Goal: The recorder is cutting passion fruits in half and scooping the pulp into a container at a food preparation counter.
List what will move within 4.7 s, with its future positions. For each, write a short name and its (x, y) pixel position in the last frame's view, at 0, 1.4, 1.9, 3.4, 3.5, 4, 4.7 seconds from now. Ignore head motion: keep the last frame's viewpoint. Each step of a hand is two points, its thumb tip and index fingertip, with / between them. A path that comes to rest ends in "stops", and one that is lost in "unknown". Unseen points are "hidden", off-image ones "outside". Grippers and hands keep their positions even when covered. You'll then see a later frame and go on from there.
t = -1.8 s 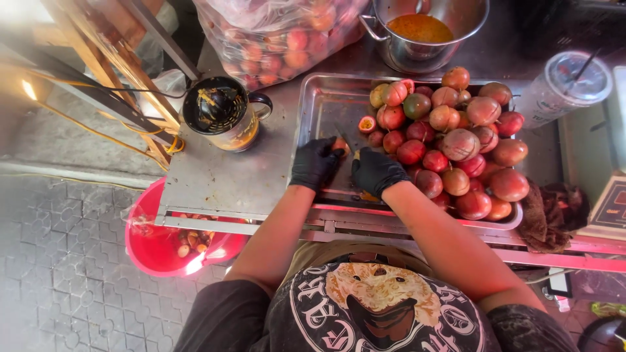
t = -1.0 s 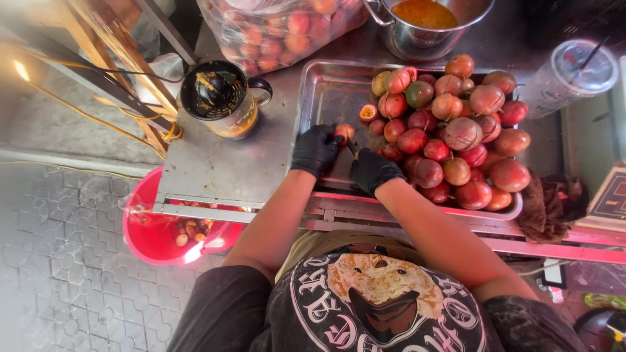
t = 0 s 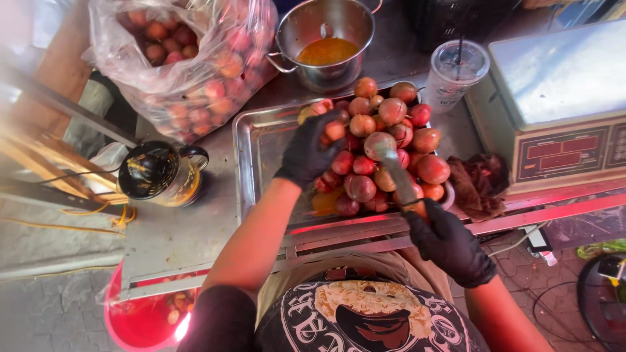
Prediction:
knife with wooden handle: (403, 186) (357, 167) (361, 164) (309, 186) (309, 184) (300, 174) (307, 187)
orange-red passion fruit: (335, 130) (373, 110) stops
left hand: (341, 143)/(337, 113) (196, 65)/(188, 61) (196, 56)/(179, 37) (287, 185)/(282, 166) (288, 183)/(281, 167) stops
right hand: (410, 221)/(405, 219) (368, 202)/(364, 197) (367, 194)/(366, 193) (321, 206)/(326, 195) (321, 205)/(325, 194) (306, 190)/(311, 185) (310, 199)/(317, 193)

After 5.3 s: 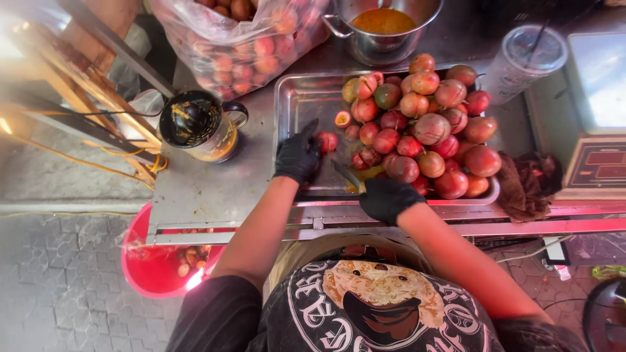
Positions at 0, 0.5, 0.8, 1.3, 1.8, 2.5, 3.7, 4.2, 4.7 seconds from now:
knife with wooden handle: (350, 178) (489, 164) outside (385, 149) (345, 163) (330, 152) (440, 176) (524, 156) (507, 137)
dark red passion fruit: (327, 142) (376, 126) (462, 149) (455, 163) stops
red passion fruit: hidden hidden hidden (321, 148) (321, 154) (318, 151) (395, 105) (428, 108) (428, 108)
left hand: (321, 140)/(316, 121) (383, 142)/(383, 106) (462, 155)/(482, 127) (332, 149)/(321, 139) (319, 161)/(312, 142) (322, 157)/(314, 144) (398, 123)/(405, 90) (406, 117)/(420, 75) (284, 171)/(261, 146)
right hand: (365, 197)/(371, 195) (471, 211)/(465, 205) (584, 202)/(565, 193) (392, 179)/(384, 177) (356, 184)/(361, 174) (339, 168)/(345, 163) (438, 215)/(438, 209) (516, 192)/(514, 190) (511, 159)/(529, 150)

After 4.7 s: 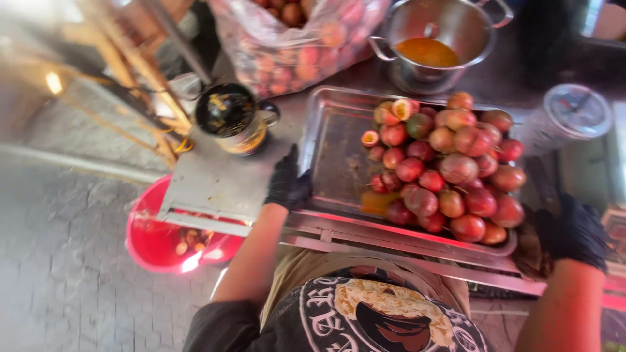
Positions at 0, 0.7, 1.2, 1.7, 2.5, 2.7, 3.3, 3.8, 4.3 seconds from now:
knife with wooden handle: (543, 186) hidden hidden (529, 218) hidden hidden hidden hidden hidden
black-topped electric juicer: (232, 118) (238, 118) (258, 151) (249, 161) (232, 165) (224, 165) (202, 178) stops
red passion fruit half: hidden hidden (390, 137) (391, 135) (392, 132) (392, 130) (296, 144) (194, 140) (240, 152)
red passion fruit half: hidden hidden hidden hidden hidden hidden (319, 144) (337, 133) (327, 137)
left hand: (308, 171)/(292, 142) (189, 129)/(207, 121) (215, 161)/(240, 153) (194, 183)/(195, 170) (245, 173)/(235, 154) (259, 172)/(252, 153) (285, 127)/(295, 107) (211, 123)/(223, 112) (263, 149)/(259, 121)
right hand: (541, 209)/(562, 203) (294, 145)/(290, 122) (293, 131)/(289, 124) (363, 122)/(370, 97) (377, 123)/(381, 105) (375, 116)/(376, 108) (306, 154)/(289, 126) (358, 104)/(326, 120) (345, 109)/(325, 123)

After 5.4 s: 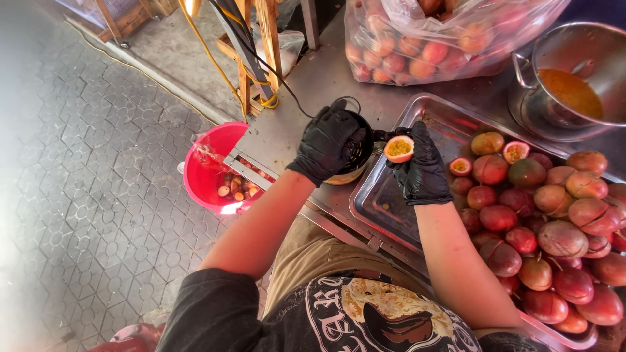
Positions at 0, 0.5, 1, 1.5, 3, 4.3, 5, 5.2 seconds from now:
red passion fruit half: (339, 133) (345, 131) (337, 132) (342, 130) (203, 131) hidden hidden hidden
red passion fruit half: (399, 149) (399, 135) (400, 138) (396, 135) (341, 133) (346, 133) stops
left hand: (358, 143)/(361, 130) (355, 136)/(363, 118) (350, 132)/(354, 118) (358, 137)/(360, 123) (209, 125)/(207, 117) (346, 104)/(344, 77) (363, 136)/(366, 125) (363, 135)/(365, 126)
right hand: (423, 131)/(409, 130) (432, 111)/(398, 121) (432, 115)/(405, 121) (425, 112)/(401, 118) (328, 134)/(327, 127) (395, 77)/(390, 57) (475, 144)/(482, 137) (472, 141)/(478, 134)

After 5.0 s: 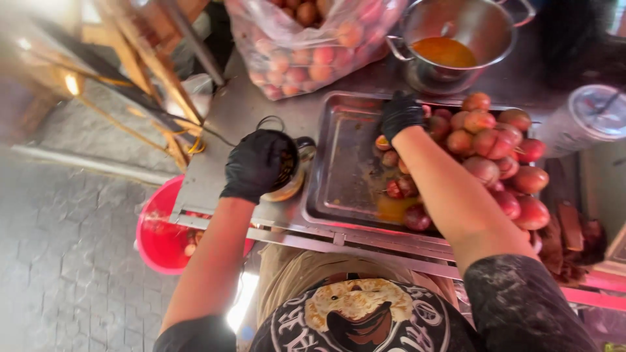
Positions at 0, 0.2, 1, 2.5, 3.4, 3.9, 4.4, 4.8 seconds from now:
red passion fruit half: (268, 152) (268, 152) (273, 149) (277, 156) (235, 144) hidden hidden hidden
yellow passion fruit (and its half): hidden hidden (391, 118) (385, 135) (348, 140) (328, 138) (275, 143) (277, 127)
left hand: (284, 151)/(283, 140) (282, 150)/(282, 142) (285, 146)/(282, 137) (291, 151)/(285, 145) (245, 138)/(248, 128) (81, 224)/(105, 207) (282, 158)/(261, 125) (243, 138)/(250, 117)
right hand: (389, 119)/(393, 110) (387, 117)/(390, 109) (383, 122)/(389, 108) (398, 120)/(384, 126) (356, 117)/(336, 127) (339, 127)/(318, 131) (289, 140)/(284, 128) (284, 129)/(284, 111)

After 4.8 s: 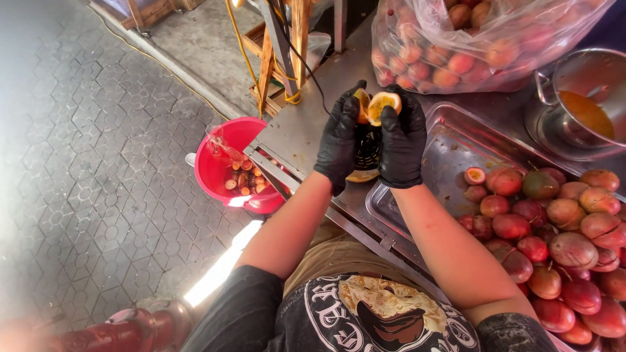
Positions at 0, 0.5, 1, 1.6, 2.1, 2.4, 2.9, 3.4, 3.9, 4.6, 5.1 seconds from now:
yellow passion fruit (and its half): (384, 107) (431, 107) (430, 120) (421, 122) (416, 129) (412, 129) (419, 131) (414, 133) (410, 135) (406, 135) (409, 126)
yellow passion fruit half: (361, 106) (364, 121) (357, 123) (358, 124) (364, 123) (357, 118) (358, 123) (358, 122) (359, 123) (360, 121) (362, 126)
left hand: (349, 102)/(360, 86) (382, 129)/(380, 113) (369, 122)/(372, 114) (371, 124)/(373, 113) (379, 125)/(379, 116) (373, 116)/(374, 108) (375, 120)/(376, 115) (374, 122)/(375, 115) (382, 124)/(377, 119) (375, 122)/(376, 105) (363, 108)/(364, 100)
right hand: (391, 111)/(398, 94) (456, 104)/(433, 97) (453, 116)/(436, 109) (442, 118)/(428, 111) (436, 125)/(427, 118) (431, 124)/(421, 119) (437, 127)/(426, 121) (432, 127)/(423, 121) (432, 123)/(414, 121) (427, 122)/(409, 122) (424, 112)/(411, 106)

